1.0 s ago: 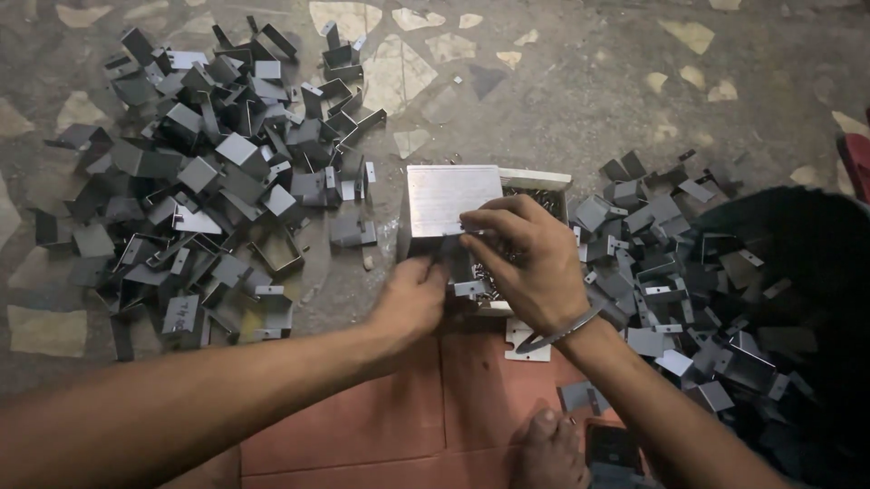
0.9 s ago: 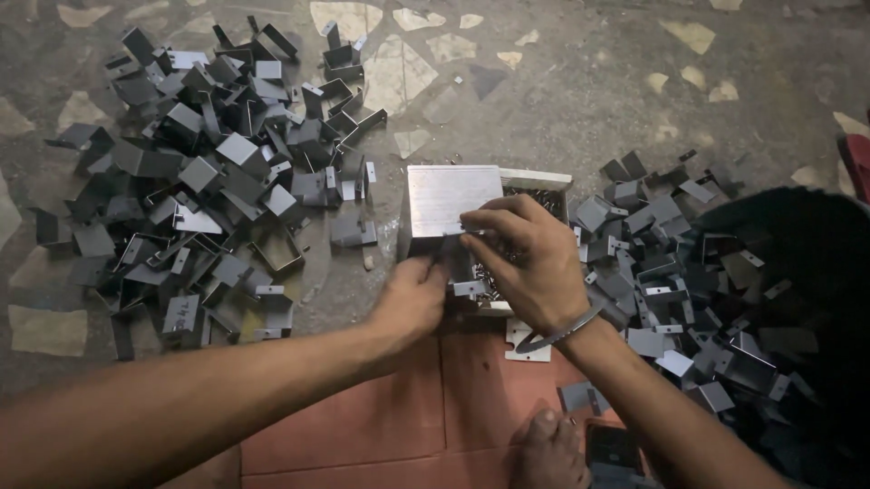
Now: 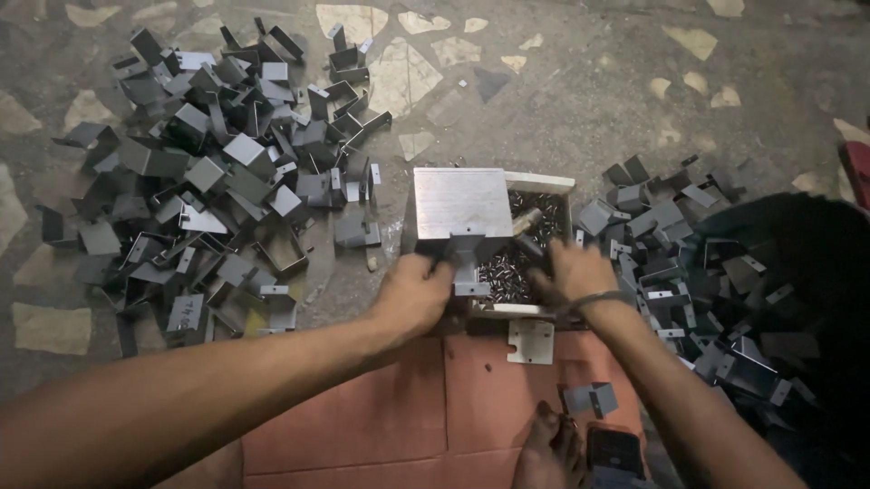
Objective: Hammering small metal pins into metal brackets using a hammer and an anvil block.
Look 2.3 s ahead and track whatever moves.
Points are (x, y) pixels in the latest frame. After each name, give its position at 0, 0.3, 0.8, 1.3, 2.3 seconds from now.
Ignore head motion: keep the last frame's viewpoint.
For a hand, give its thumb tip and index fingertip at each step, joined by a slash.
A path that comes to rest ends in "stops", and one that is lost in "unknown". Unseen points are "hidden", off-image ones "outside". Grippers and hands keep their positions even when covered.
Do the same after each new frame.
hammer with dark handle: (536, 250) (559, 224) (590, 192) (552, 264) (562, 273)
left hand: (452, 261)/(444, 293) (453, 261)/(446, 292) (450, 262)/(445, 287) (452, 267)/(448, 284) (280, 165)/(307, 181)
right hand: (535, 257)/(554, 232) (554, 258)/(564, 272) (546, 357)/(555, 354) (556, 326)/(556, 319) (664, 293)/(696, 281)

